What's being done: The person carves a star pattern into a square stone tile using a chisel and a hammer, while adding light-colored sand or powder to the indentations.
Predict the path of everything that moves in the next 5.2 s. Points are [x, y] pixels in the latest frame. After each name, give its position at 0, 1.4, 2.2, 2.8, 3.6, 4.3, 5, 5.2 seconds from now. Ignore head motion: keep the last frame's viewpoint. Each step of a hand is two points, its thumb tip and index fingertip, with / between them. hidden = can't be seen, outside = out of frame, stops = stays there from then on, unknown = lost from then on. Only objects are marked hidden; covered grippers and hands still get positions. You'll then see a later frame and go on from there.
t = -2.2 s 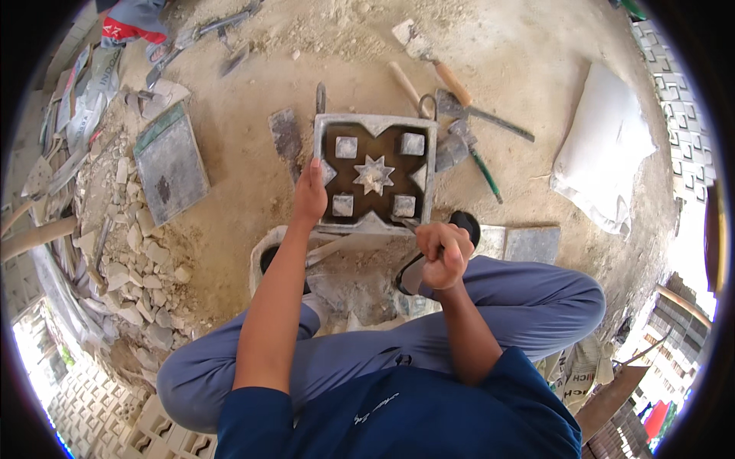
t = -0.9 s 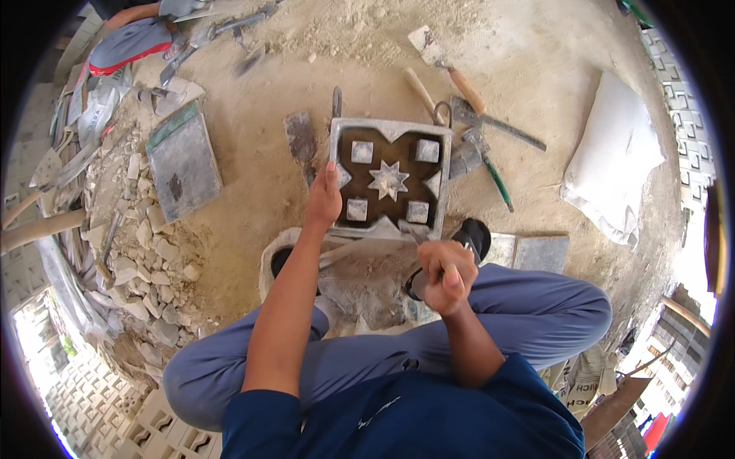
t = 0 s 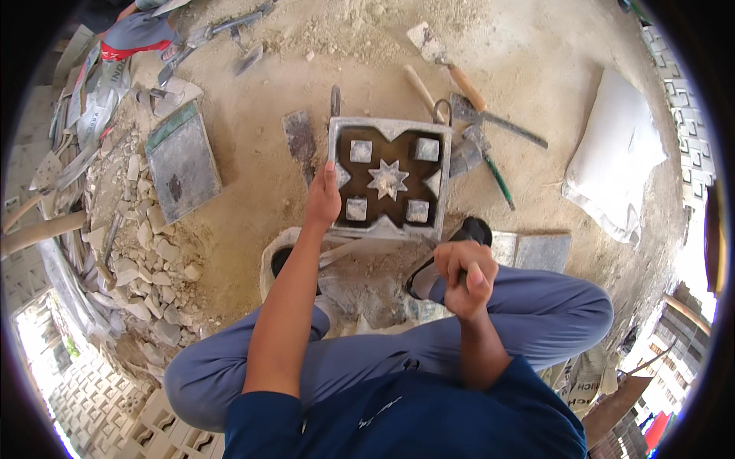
metal chisel-like tamping tool with a flat head: [438, 247] [479, 246] [427, 202] [437, 208] [422, 203] [425, 205] [426, 202] [431, 205]
right hand: [471, 259]/[452, 272] [572, 276]/[528, 286] [465, 189]/[455, 218] [477, 211]/[455, 232] [459, 204]/[441, 219] [460, 210]/[444, 226] [467, 200]/[451, 223] [468, 207]/[449, 223]

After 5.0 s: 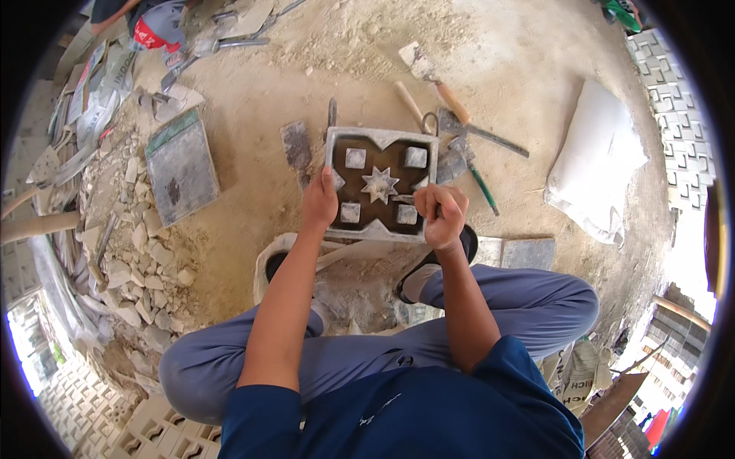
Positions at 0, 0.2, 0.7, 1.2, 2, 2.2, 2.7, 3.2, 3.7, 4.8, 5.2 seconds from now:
metal chisel-like tamping tool with a flat head: [417, 201] [421, 204] [416, 200] [423, 201] [422, 201] [469, 220] [444, 234] [406, 212] [405, 214] [409, 221] [400, 217]
right hand: [453, 196]/[440, 221] [455, 202]/[437, 221] [453, 195]/[441, 220] [460, 188]/[446, 216] [465, 188]/[447, 217] [556, 237]/[512, 243] [503, 243]/[481, 257] [438, 196]/[428, 226] [434, 211]/[432, 230] [405, 209]/[421, 236] [398, 203]/[413, 232]

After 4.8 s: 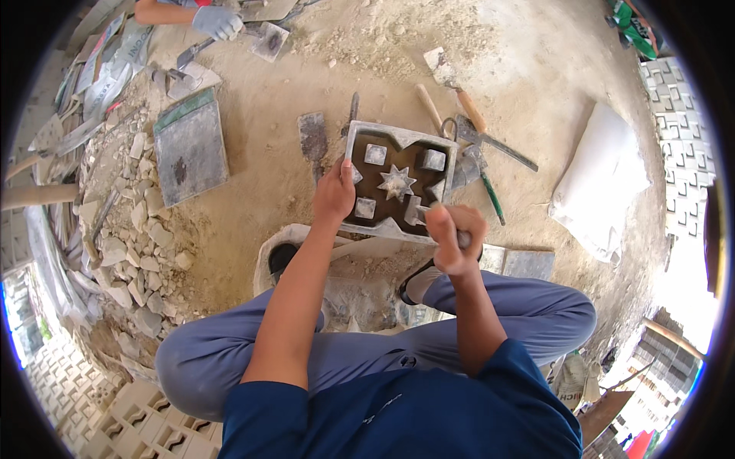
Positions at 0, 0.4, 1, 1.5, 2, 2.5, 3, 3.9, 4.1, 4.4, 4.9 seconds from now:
metal chisel-like tamping tool with a flat head: [434, 220] [425, 216] [438, 225] [433, 221] [428, 218] [426, 217] [434, 220] [424, 217] [450, 230] [462, 222] [418, 219]
right hand: [433, 208]/[443, 236] [426, 202]/[435, 232] [443, 212]/[444, 236] [448, 210]/[445, 234] [428, 204]/[435, 226] [434, 204]/[437, 233] [452, 208]/[445, 232] [424, 203]/[430, 218] [464, 219]/[463, 245] [491, 234]/[482, 251] [409, 205]/[418, 227]

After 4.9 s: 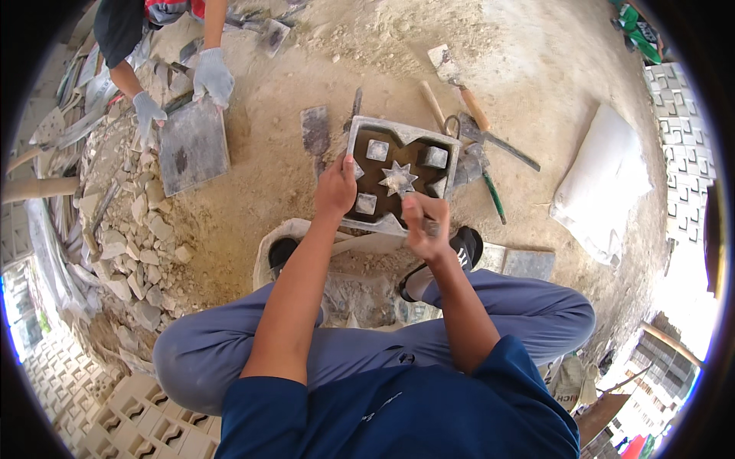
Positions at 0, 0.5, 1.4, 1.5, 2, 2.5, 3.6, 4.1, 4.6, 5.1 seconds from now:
metal chisel-like tamping tool with a flat head: [418, 216] [423, 221] [427, 221] [427, 216] [435, 213] [431, 221] [432, 215] [459, 229] [432, 230] [435, 235]
right hand: [409, 202]/[418, 224] [417, 203]/[424, 228] [438, 211]/[440, 234] [428, 204]/[434, 229] [459, 202]/[450, 231] [441, 208]/[434, 232] [443, 193]/[438, 223] [540, 248]/[496, 260] [467, 245]/[452, 256] [466, 244]/[446, 258]

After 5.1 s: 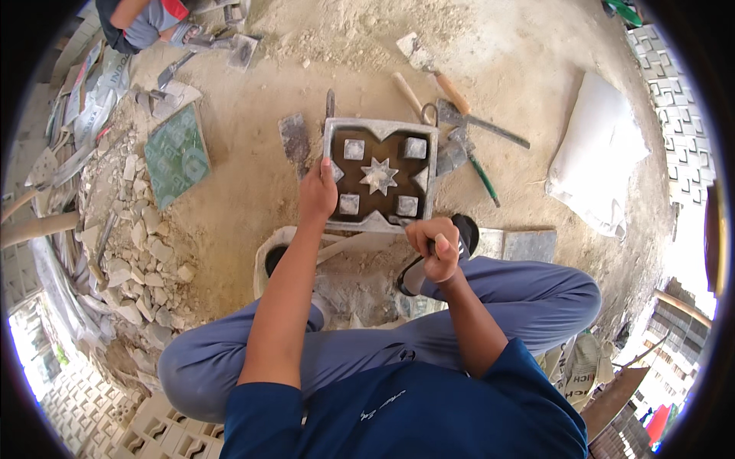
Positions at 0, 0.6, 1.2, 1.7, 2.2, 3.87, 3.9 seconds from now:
right hand: [444, 235]/[430, 250] [429, 268]/[434, 268] [409, 244]/[430, 264] [400, 254]/[420, 274] [411, 250]/[434, 271] [436, 214]/[429, 244] [433, 211]/[426, 240]

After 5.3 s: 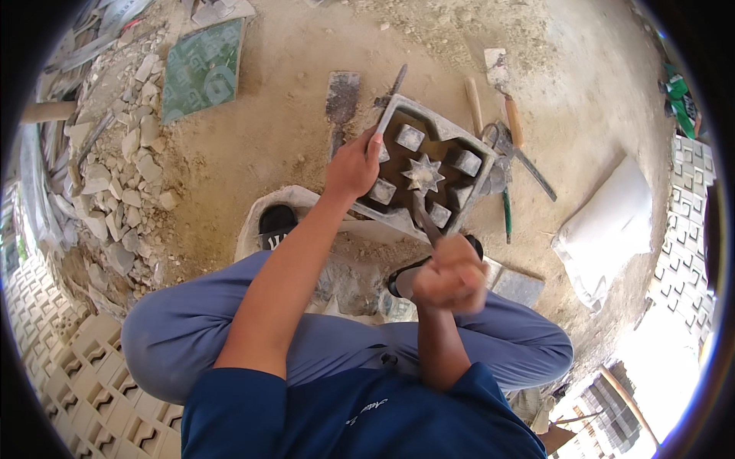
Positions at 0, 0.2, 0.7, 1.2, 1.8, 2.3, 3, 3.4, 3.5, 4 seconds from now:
metal chisel-like tamping tool with a flat head: [436, 238] [441, 244] [434, 244] [438, 237] [433, 231] [430, 221] [422, 229] [428, 229] [431, 225] [432, 222]
right hand: [454, 252]/[442, 256] [457, 259]/[446, 257] [460, 334]/[442, 280] [488, 300]/[449, 281] [473, 268]/[439, 257] [478, 256]/[442, 242] [447, 288]/[419, 263] [459, 280]/[427, 254] [480, 270]/[440, 251] [483, 262]/[443, 249]

